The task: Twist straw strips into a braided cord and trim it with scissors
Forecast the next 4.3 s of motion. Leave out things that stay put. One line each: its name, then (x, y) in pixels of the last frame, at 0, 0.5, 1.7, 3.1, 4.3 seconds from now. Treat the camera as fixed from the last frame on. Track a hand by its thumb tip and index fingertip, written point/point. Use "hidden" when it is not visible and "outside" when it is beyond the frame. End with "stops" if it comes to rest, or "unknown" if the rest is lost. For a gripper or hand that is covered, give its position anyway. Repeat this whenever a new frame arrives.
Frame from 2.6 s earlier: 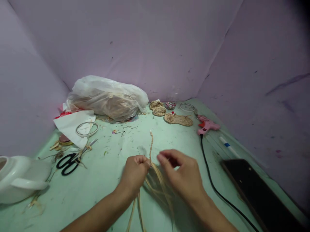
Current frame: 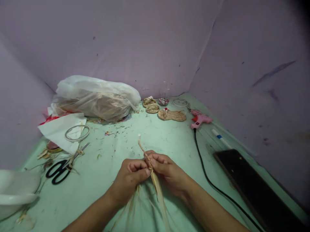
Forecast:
partly braided straw cord: (150, 166) (151, 165) (147, 158) (146, 159) (143, 164)
left hand: (152, 170)/(149, 179) (149, 169)/(148, 180) (148, 162)/(148, 167) (148, 164)/(148, 170) (142, 168)/(142, 167)
right hand: (150, 160)/(151, 168) (150, 152)/(152, 158) (147, 159)/(149, 168) (144, 159)/(146, 159) (142, 185)/(136, 182)

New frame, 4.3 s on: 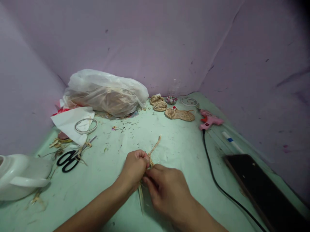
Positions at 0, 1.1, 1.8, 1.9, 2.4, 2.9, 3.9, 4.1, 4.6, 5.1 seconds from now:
partly braided straw cord: (150, 160) (160, 159) (154, 157) (156, 157) (151, 158) (148, 159) (153, 156) (153, 157) (154, 156) (156, 156)
left hand: (148, 164)/(148, 163) (158, 163)/(154, 172) (159, 160)/(155, 167) (155, 155)/(155, 163) (154, 151)/(151, 155) (152, 148)/(148, 154) (155, 160)/(152, 167) (149, 161)/(149, 166) (152, 161)/(153, 167) (152, 163)/(153, 171)
right hand: (148, 180)/(142, 176) (166, 138)/(162, 145) (154, 151)/(155, 157) (155, 150)/(157, 156) (149, 158)/(149, 152) (149, 161)/(148, 152) (153, 159)/(155, 151) (153, 158)/(155, 150) (153, 157)/(156, 156) (153, 157)/(157, 156)

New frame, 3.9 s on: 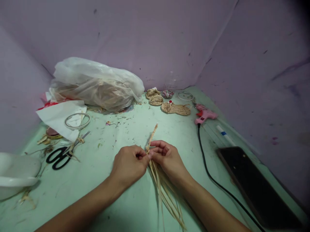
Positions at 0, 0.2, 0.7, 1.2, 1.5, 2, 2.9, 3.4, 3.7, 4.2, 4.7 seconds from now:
left hand: (150, 154)/(147, 162) (144, 155)/(144, 161) (147, 155)/(147, 162) (147, 158)/(148, 165) (148, 160)/(150, 162) (148, 155)/(145, 161) (150, 155)/(150, 157) (149, 160)/(145, 163) (149, 159)/(148, 163) (145, 155)/(145, 158) (144, 152)/(141, 156)
right hand: (148, 154)/(150, 145) (148, 153)/(150, 145) (147, 151)/(151, 151) (147, 152)/(151, 151) (147, 152)/(151, 150) (148, 150)/(152, 149) (147, 151)/(151, 151) (148, 156)/(144, 155) (152, 160)/(149, 156) (148, 162)/(140, 163) (143, 173)/(139, 177)

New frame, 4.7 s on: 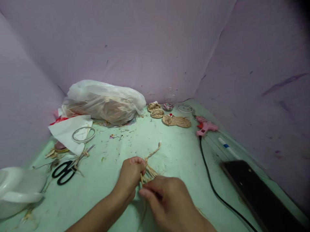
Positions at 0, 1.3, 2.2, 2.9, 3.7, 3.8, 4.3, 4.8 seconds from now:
left hand: (147, 166)/(144, 170) (152, 166)/(149, 172) (150, 167)/(151, 173) (159, 169)/(155, 176) (153, 171)/(151, 177) (152, 170)/(150, 176) (150, 166)/(150, 170) (149, 166)/(147, 170)
right hand: (147, 189)/(143, 194) (159, 162)/(156, 165) (153, 163)/(155, 171) (149, 167)/(154, 177) (152, 166)/(152, 165) (154, 164)/(153, 170) (152, 173)/(148, 178) (152, 177)/(147, 179)

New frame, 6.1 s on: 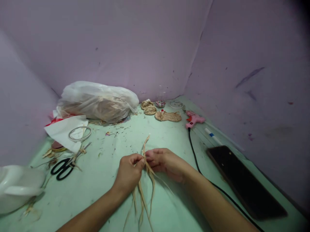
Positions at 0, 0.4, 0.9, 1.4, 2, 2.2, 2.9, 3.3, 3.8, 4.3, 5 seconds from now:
partly braided straw cord: (145, 159) (144, 156) (144, 158) (147, 156) (147, 157) (147, 157) (145, 155) (148, 155) (152, 152) (151, 153) (155, 151)
left hand: (147, 160)/(148, 167) (147, 160)/(148, 168) (143, 162)/(144, 164) (143, 164)/(147, 168) (138, 150)/(139, 151) (144, 156)/(148, 160) (150, 161)/(146, 161) (143, 165)/(142, 167) (120, 144)/(124, 142) (143, 162)/(145, 169) (141, 161)/(147, 160)
right hand: (147, 152)/(146, 157) (144, 160)/(146, 169) (142, 162)/(144, 166) (147, 157)/(145, 159) (146, 158)/(148, 160) (145, 158)/(148, 163) (145, 160)/(146, 164) (146, 157)/(150, 159) (153, 152)/(151, 152) (151, 155)/(151, 154) (154, 153)/(155, 151)

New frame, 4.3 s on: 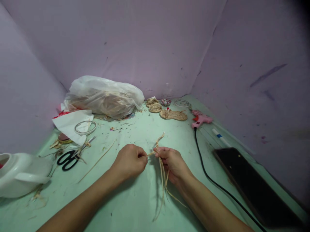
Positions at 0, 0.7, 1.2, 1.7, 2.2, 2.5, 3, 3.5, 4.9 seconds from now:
partly braided straw cord: (155, 150) (159, 148) (158, 148) (162, 146) (148, 152) (148, 153) (148, 151) (147, 153) (149, 155)
left hand: (146, 158)/(148, 165) (145, 157)/(151, 157) (141, 154)/(147, 156) (128, 161)/(126, 169) (154, 155)/(151, 163) (152, 157)/(150, 160) (149, 156)/(149, 161) (148, 158)/(145, 160) (149, 159)/(147, 161)
right hand: (155, 152)/(155, 151) (158, 150)/(160, 149) (159, 151)/(158, 149) (161, 148)/(160, 147) (146, 153)/(149, 160) (146, 153)/(150, 162) (145, 153)/(146, 148) (148, 155)/(148, 161) (146, 156)/(145, 161)

